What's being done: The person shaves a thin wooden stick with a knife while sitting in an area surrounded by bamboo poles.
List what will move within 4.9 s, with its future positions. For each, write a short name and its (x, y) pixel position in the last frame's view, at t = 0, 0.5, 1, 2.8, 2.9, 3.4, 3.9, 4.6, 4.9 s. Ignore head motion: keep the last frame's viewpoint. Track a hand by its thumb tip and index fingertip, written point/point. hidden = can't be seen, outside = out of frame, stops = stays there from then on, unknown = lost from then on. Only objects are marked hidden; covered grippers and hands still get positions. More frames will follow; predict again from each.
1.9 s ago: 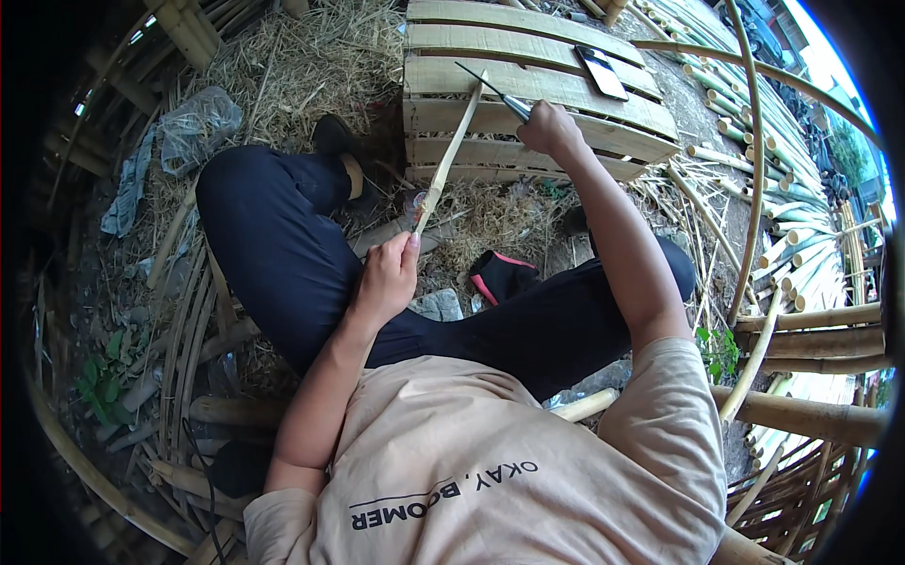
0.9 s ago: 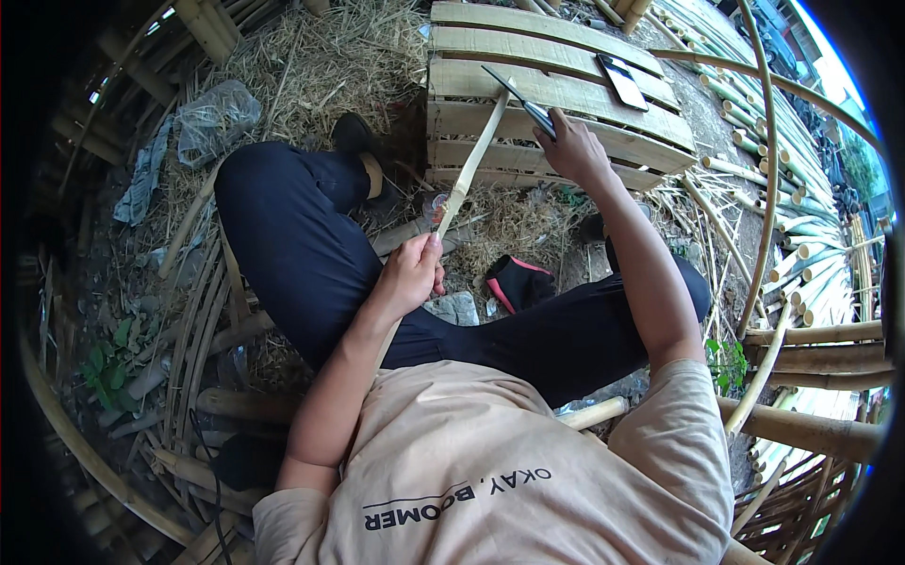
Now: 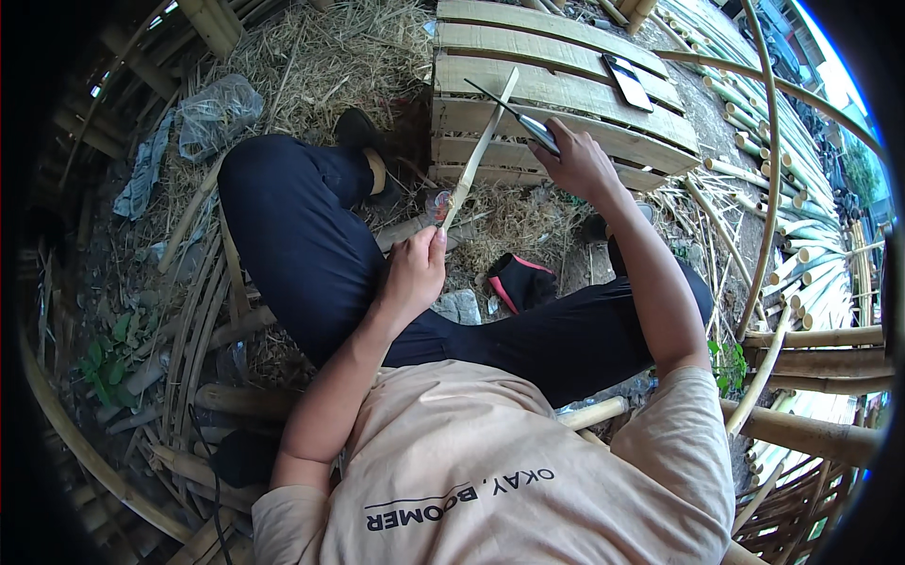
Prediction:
metal-handled knife: (523, 120) (507, 143) (511, 149) (501, 160) (497, 159) (512, 138) (491, 152) (491, 149) (497, 143)
left hand: (444, 230)/(433, 249) (437, 218)/(429, 225) (446, 223)/(438, 224) (442, 226)/(431, 226) stops
right hand: (534, 147)/(547, 134) (521, 169)/(538, 158) (526, 173)/(545, 161) (506, 179)/(523, 173) (503, 178)/(520, 173) (531, 158)/(533, 155) (521, 169)/(524, 167) (525, 166)/(525, 162) (529, 163)/(531, 161)

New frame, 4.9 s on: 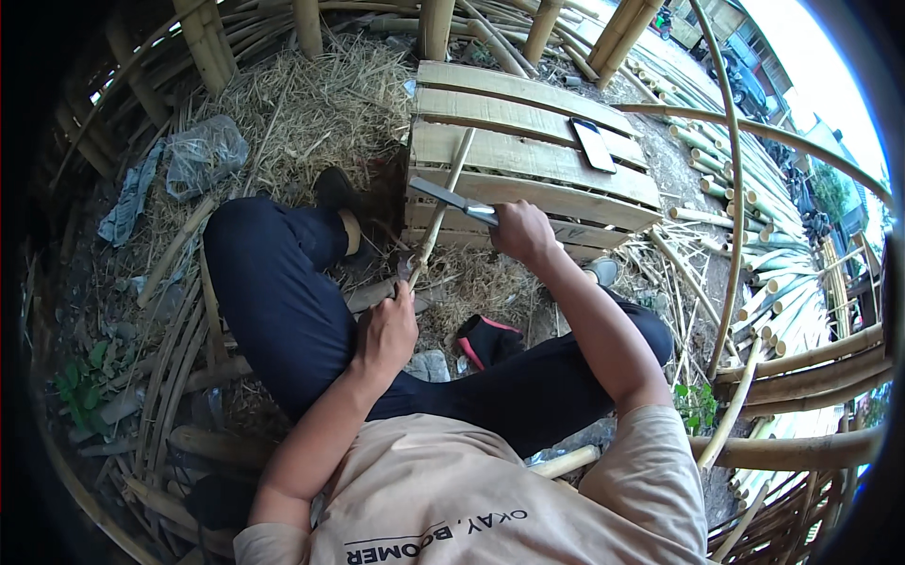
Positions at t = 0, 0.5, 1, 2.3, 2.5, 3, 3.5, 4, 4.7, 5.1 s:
metal-handled knife: (472, 208) (495, 197) (483, 211) (479, 206) (488, 198) (479, 210) (496, 199) (493, 202) (504, 197) (503, 198)
right hand: (501, 227)/(504, 226) (514, 211)/(518, 213) (505, 228)/(507, 223) (509, 222)/(508, 218) (516, 221)/(515, 217) (503, 223)/(507, 219) (520, 217)/(520, 216) stops

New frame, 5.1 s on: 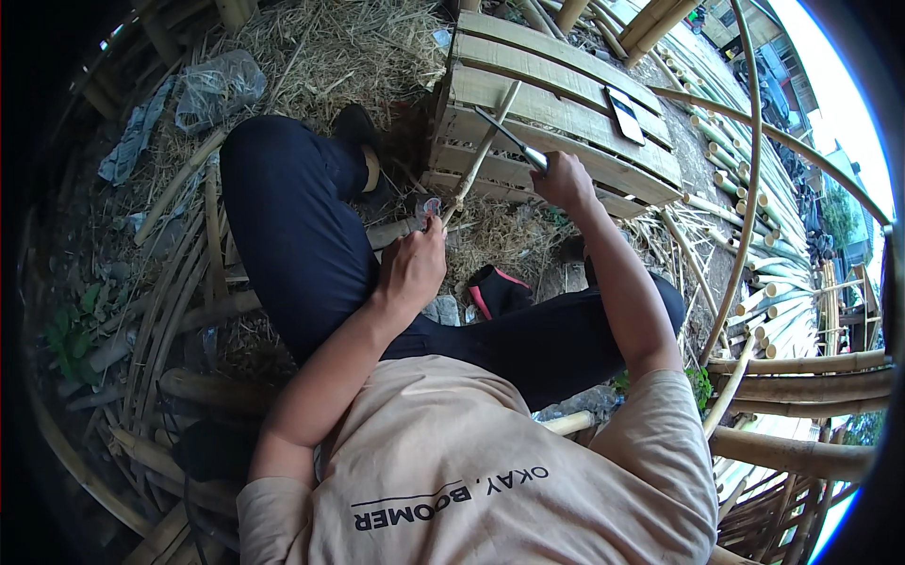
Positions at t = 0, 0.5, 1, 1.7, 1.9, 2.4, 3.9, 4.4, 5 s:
metal-handled knife: (527, 151) (511, 170) (513, 145) (502, 139) (516, 143) (500, 156) (524, 139) (536, 128) (535, 124)
left hand: (443, 233)/(435, 233) (443, 234)/(436, 236) (440, 234)/(430, 240) (432, 238)/(428, 241) (440, 238)/(435, 246) (439, 236)/(432, 248) (436, 252)/(429, 263) stops
right hand: (540, 177)/(543, 170) (529, 186)/(532, 181) (538, 169)/(536, 165) (530, 164)/(528, 161) (536, 170)/(536, 168) (532, 174)/(528, 172) (552, 160)/(554, 153) (559, 160)/(560, 155) (550, 157)/(555, 153)

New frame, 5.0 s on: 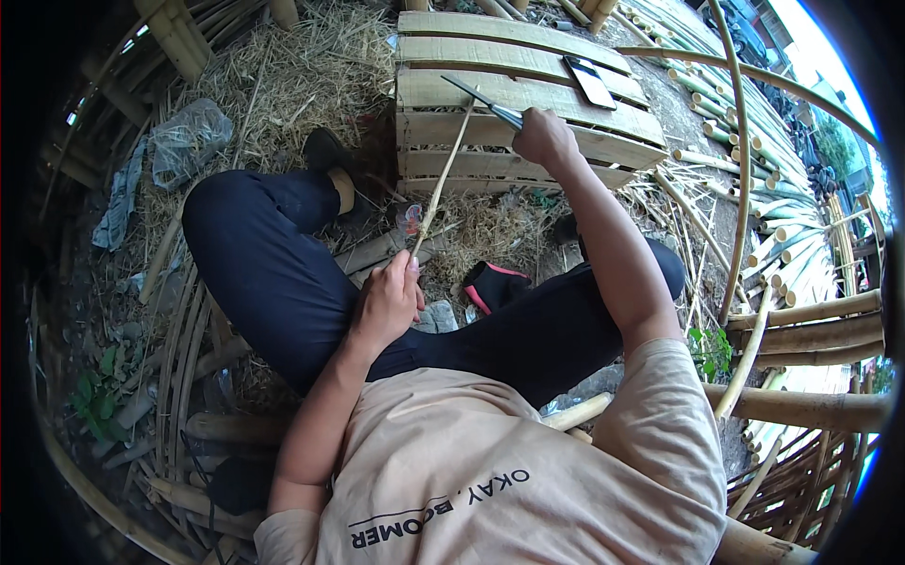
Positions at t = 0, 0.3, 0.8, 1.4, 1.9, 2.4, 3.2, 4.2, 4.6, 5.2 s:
thin bamboo stick: (433, 206) (431, 198) (427, 176) (443, 183) (443, 182) (433, 186) stops
metal-handled knife: (499, 110) (471, 137) (460, 182) (491, 176) (485, 162) (464, 163) (479, 158) (478, 160) (495, 140) (493, 133)
left hand: (418, 259)/(414, 277) (415, 246)/(409, 259) (416, 223)/(408, 220) (428, 237)/(421, 237) (424, 236)/(415, 241) (419, 234)/(417, 255) stops
right hand: (521, 141)/(527, 136) (491, 158)/(501, 145) (473, 210)/(483, 182) (491, 203)/(520, 197) (500, 179)/(502, 174) (491, 176)/(489, 172) (503, 177)/(503, 173) (505, 169)/(502, 163) (516, 162)/(511, 156) (517, 159)/(513, 154)

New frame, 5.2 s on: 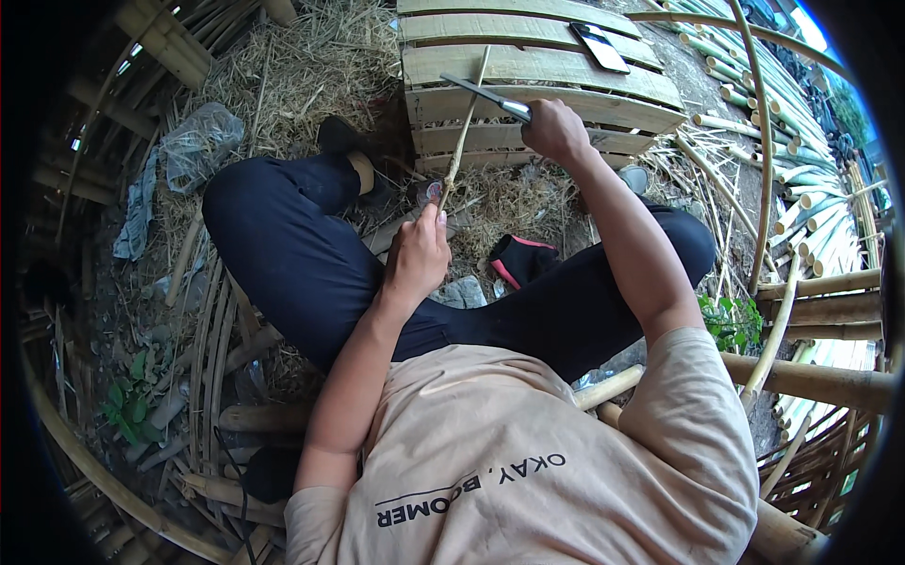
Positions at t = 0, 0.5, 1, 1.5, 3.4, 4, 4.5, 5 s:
metal-handled knife: (506, 105) (495, 145) (516, 126) (501, 137) (519, 139) (524, 124) (506, 147) (518, 130)
right hand: (532, 129)/(528, 124) (517, 164)/(518, 156) (532, 146)/(533, 139) (520, 156)/(518, 148) (540, 155)/(542, 149) (542, 145)/(543, 137) (538, 156)/(538, 151) (542, 150)/(543, 143)

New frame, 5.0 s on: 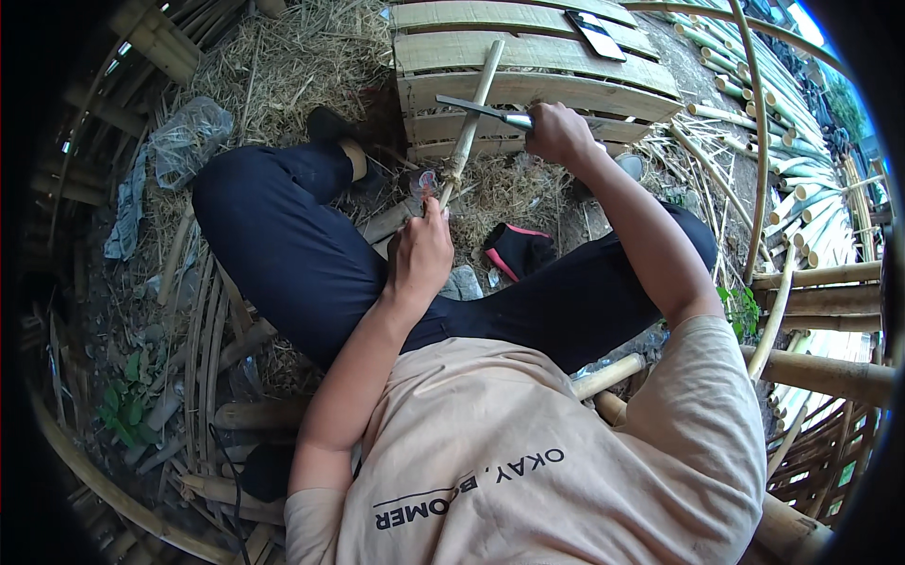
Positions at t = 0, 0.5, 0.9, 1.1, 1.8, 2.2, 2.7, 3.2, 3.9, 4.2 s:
thin bamboo stick: (457, 164) (449, 164) (447, 162) (447, 164) (447, 163) (453, 159) (454, 154) (440, 155) stops
metal-handled knife: (509, 117) (496, 135) (496, 130) (488, 132) (485, 144) (497, 130) (498, 112) (472, 143) (481, 135) (491, 123)
left hand: (443, 212)/(436, 214) (432, 201)/(438, 222) (429, 197)/(434, 221) (429, 198)/(434, 222) (431, 198)/(431, 219) (434, 201)/(434, 218) (435, 201)/(433, 218) (427, 204)/(420, 210) (424, 208)/(412, 196) (423, 210)/(411, 195)
right hand: (534, 137)/(535, 130) (526, 156)/(527, 147) (523, 144)/(522, 139) (522, 146)/(519, 141) (523, 153)/(525, 148) (528, 141)/(529, 138) (530, 131)/(532, 128) (510, 157)/(513, 149) (509, 148)/(509, 142) (517, 139)/(518, 134)

